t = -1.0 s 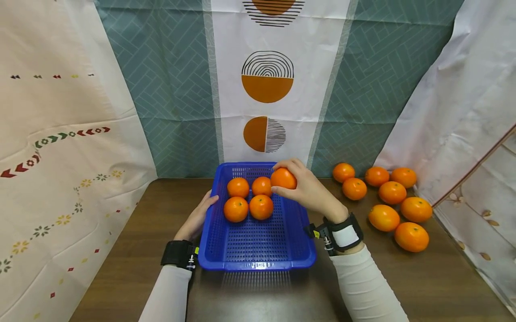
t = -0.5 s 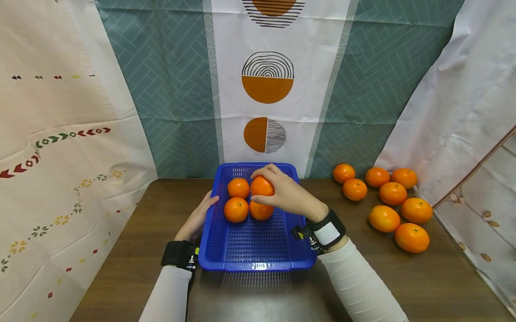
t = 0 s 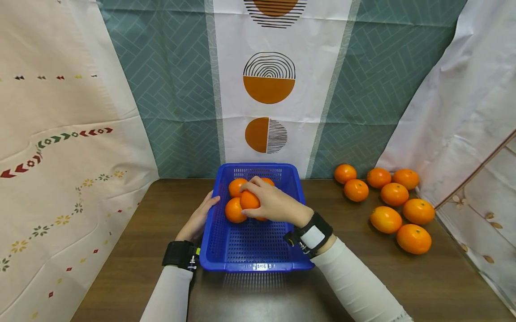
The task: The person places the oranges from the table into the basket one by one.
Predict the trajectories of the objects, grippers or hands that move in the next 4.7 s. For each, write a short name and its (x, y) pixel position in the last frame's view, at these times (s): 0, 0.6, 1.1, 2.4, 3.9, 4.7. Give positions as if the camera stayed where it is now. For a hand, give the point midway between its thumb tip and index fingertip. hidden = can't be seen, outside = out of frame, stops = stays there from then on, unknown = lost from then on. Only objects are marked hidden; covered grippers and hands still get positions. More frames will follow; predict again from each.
orange: (251, 201) (238, 215) (238, 221) (233, 233) (234, 248) (234, 248)
right hand: (237, 203) (228, 219) (226, 225) (226, 239) (227, 217) (250, 186)

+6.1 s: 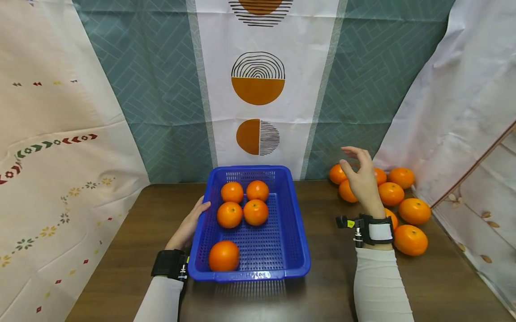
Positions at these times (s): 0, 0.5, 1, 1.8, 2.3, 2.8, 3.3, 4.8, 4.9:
orange: (349, 191) (349, 191) (349, 189) (349, 188) (352, 184) (354, 180) (349, 172) (311, 169) (307, 170)
right hand: (339, 154) (347, 165) (344, 175) (345, 182) (347, 179) (349, 176) (344, 166) (303, 163) (300, 164)

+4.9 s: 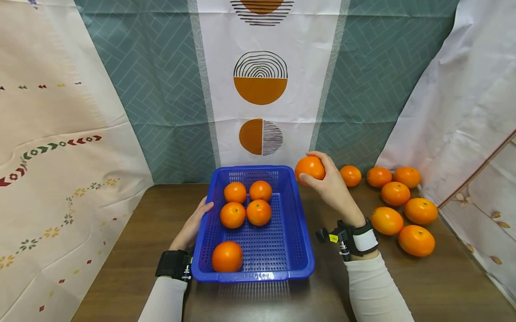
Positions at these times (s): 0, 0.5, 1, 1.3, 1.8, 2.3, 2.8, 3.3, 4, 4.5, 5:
orange: (310, 171) (299, 173) (268, 185) (256, 200) (250, 221) (245, 229) (244, 233) (244, 233) (245, 234) (248, 235) (250, 235)
right hand: (303, 164) (289, 168) (256, 185) (244, 201) (238, 225) (234, 235) (232, 238) (233, 240) (233, 241) (229, 236) (227, 220)

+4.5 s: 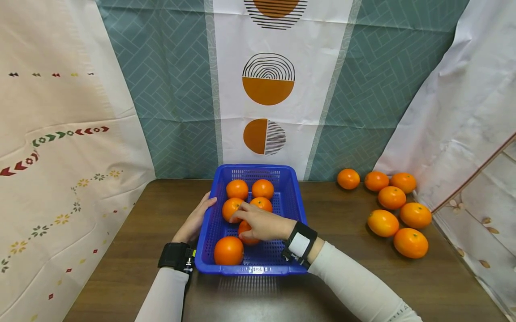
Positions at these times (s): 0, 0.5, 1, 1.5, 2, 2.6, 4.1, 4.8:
right hand: (232, 231) (231, 216) (246, 191) (292, 165) (336, 152) (353, 153) (341, 170) (339, 177)

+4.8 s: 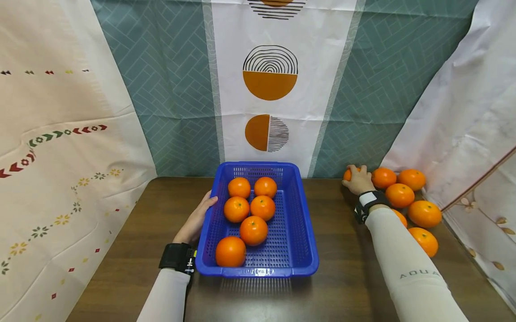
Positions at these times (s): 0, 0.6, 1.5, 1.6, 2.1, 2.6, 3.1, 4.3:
orange: (353, 175) (354, 176) (340, 163) (339, 162) (329, 159) (307, 158) (285, 177) (275, 214)
right hand: (345, 174) (346, 174) (335, 155) (334, 154) (323, 150) (300, 150) (276, 171) (261, 213)

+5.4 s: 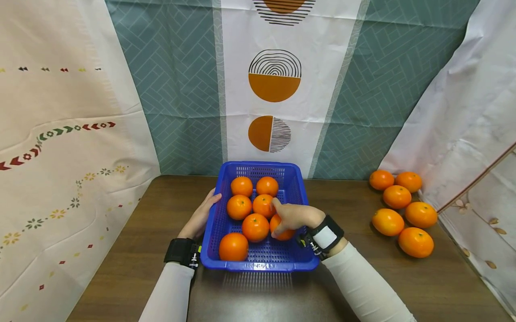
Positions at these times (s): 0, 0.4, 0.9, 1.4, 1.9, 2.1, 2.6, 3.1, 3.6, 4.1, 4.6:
right hand: (269, 223) (270, 226) (270, 224) (270, 218) (272, 208) (273, 204) (284, 191) (300, 183) (325, 181) (345, 184) (369, 190)

